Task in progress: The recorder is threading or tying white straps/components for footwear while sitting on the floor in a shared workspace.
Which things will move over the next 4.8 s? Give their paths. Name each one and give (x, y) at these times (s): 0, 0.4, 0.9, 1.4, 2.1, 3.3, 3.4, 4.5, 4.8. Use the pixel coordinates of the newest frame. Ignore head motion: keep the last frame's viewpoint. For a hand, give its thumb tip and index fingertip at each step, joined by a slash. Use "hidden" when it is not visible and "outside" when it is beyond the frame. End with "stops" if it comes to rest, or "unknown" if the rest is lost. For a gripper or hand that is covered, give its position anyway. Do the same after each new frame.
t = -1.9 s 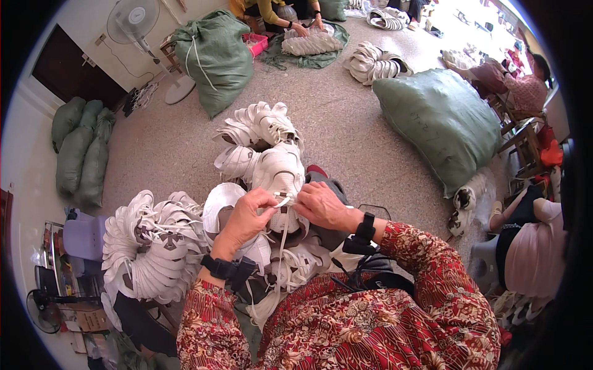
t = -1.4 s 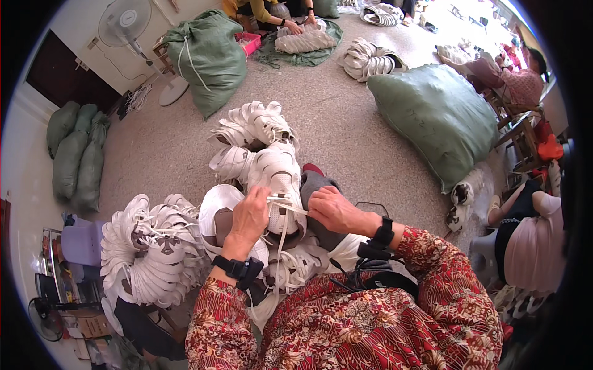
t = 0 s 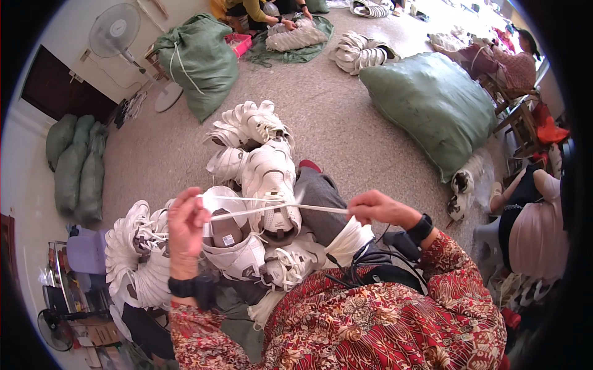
left hand: (196, 203)/(198, 190) (160, 228)/(164, 224) (121, 236)/(123, 234) (248, 213)/(251, 214) (256, 200)/(256, 200) (276, 223)/(279, 226) (220, 240)/(226, 242) (226, 215)/(230, 216) (229, 224)/(233, 224)
right hand: (353, 210)/(350, 220) (426, 152)/(427, 168) (428, 162)/(423, 161) (301, 205)/(299, 206) (294, 204)/(297, 202) (296, 217)/(300, 203) (296, 216)/(298, 202) (293, 202)/(292, 199) (297, 206)/(297, 202)

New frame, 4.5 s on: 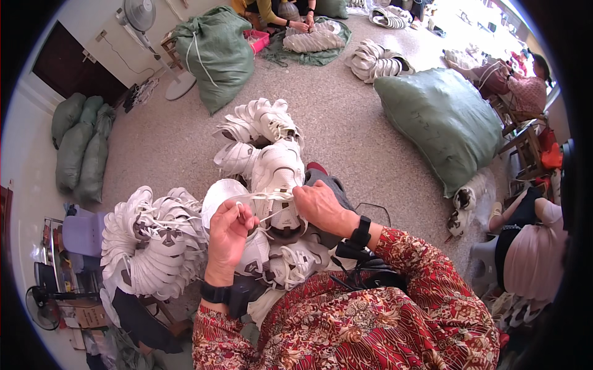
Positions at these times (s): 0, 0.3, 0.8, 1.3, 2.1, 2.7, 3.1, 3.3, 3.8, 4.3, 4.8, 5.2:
left hand: (235, 208)/(239, 209) (238, 217)/(241, 218) (251, 229)/(254, 228) (256, 228)/(259, 227) (228, 266)/(230, 271) (243, 310)/(242, 310) (273, 215)/(265, 199) (272, 212)/(268, 197) (266, 208)/(263, 197) (271, 208)/(264, 202) (270, 196)/(264, 193) (265, 199)/(264, 193)
right hand: (301, 202)/(301, 199) (305, 206)/(305, 202) (300, 210)/(298, 204) (304, 209)/(308, 206) (303, 206)/(304, 201) (300, 208)/(302, 199) (294, 210)/(288, 206) (283, 209)/(275, 210) (274, 204)/(274, 207) (406, 200)/(407, 203) (313, 202)/(310, 196) (302, 207)/(302, 201)

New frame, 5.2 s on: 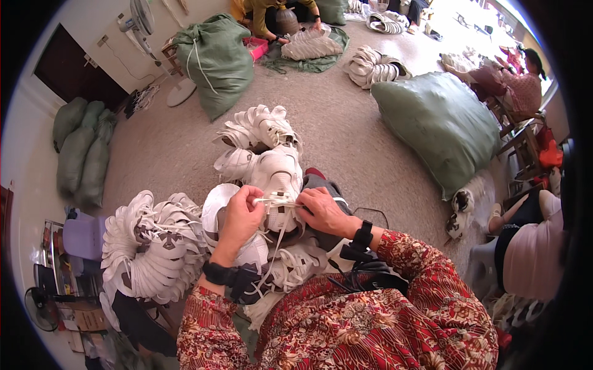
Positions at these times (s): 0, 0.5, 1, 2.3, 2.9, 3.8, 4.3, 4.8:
white shoelace: (281, 201) (285, 203) (284, 206) (275, 200) (289, 203) (242, 217) (277, 202) (290, 207)
left hand: (266, 202)/(264, 197) (276, 207)/(273, 207) (266, 199)/(263, 198) (281, 226)/(281, 222) (290, 216)/(293, 212) (287, 208)/(292, 206) (287, 213)/(292, 210) (290, 211)/(294, 206)
right hand: (301, 210)/(301, 205) (303, 212)/(304, 209) (332, 221)/(336, 220) (287, 207)/(289, 202) (298, 222)/(304, 219) (224, 207)/(232, 216) (290, 207)/(296, 209) (326, 211)/(330, 214)

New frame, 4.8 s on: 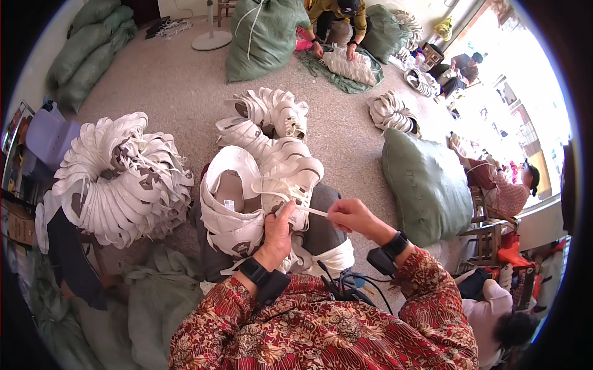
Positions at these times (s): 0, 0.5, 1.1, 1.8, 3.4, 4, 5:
white shoelace: (295, 199) (296, 190) (287, 191) (276, 188) (278, 187) (291, 190) (297, 205)
left hand: (293, 203)/(295, 199) (290, 207)/(292, 200) (291, 205)/(293, 201) (291, 207)/(297, 205) (290, 206)/(294, 206) (290, 204)/(293, 202) (281, 210)/(286, 203)
right hand: (329, 216)/(330, 221) (321, 184)/(321, 186) (296, 197)/(299, 195) (297, 204)/(299, 199) (296, 204)/(297, 200) (307, 200)/(308, 199) (343, 211)/(345, 211)

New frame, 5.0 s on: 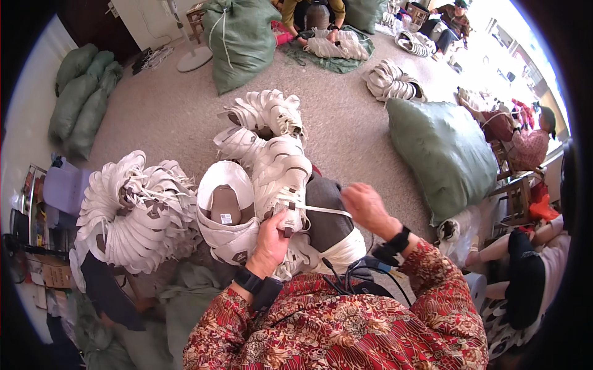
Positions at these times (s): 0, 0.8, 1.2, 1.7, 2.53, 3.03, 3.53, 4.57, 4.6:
white shoelace: (296, 203) (291, 199) (303, 204) (304, 204) (293, 199) (294, 199) (289, 198) (281, 194) (280, 195)
left hand: (281, 212)/(286, 204) (283, 236)/(284, 230) (280, 248)/(277, 232) (278, 228)/(277, 222) (286, 212)/(288, 206) (285, 213)/(288, 207) (286, 215)/(288, 209) (292, 218)/(291, 209) (293, 218)/(291, 209)
right hand: (347, 200)/(348, 200) (294, 215)/(296, 222) (355, 202)/(350, 205) (462, 165)/(457, 163) (301, 207)/(299, 209) (301, 208)/(303, 211) (300, 207)/(301, 206) (284, 198)/(286, 194) (281, 194)/(284, 191)

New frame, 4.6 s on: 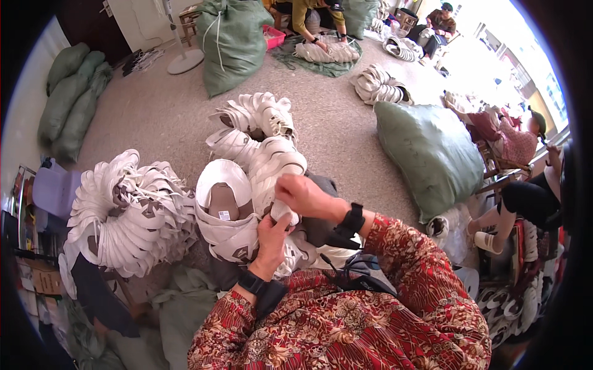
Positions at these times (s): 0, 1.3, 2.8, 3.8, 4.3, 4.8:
white shoe upper: (275, 201) (282, 197) (280, 197) (275, 188) (271, 188) (277, 198)
left hand: (288, 215)/(286, 207) (211, 182)/(216, 178) (292, 216)/(289, 210) (281, 208)/(285, 203) (280, 208)/(284, 211) (236, 244)/(237, 242)
right hand: (277, 190)/(280, 188) (341, 198)/(341, 211) (304, 214)/(301, 217) (291, 201)/(295, 199) (285, 214)/(290, 203) (306, 196)/(306, 193)

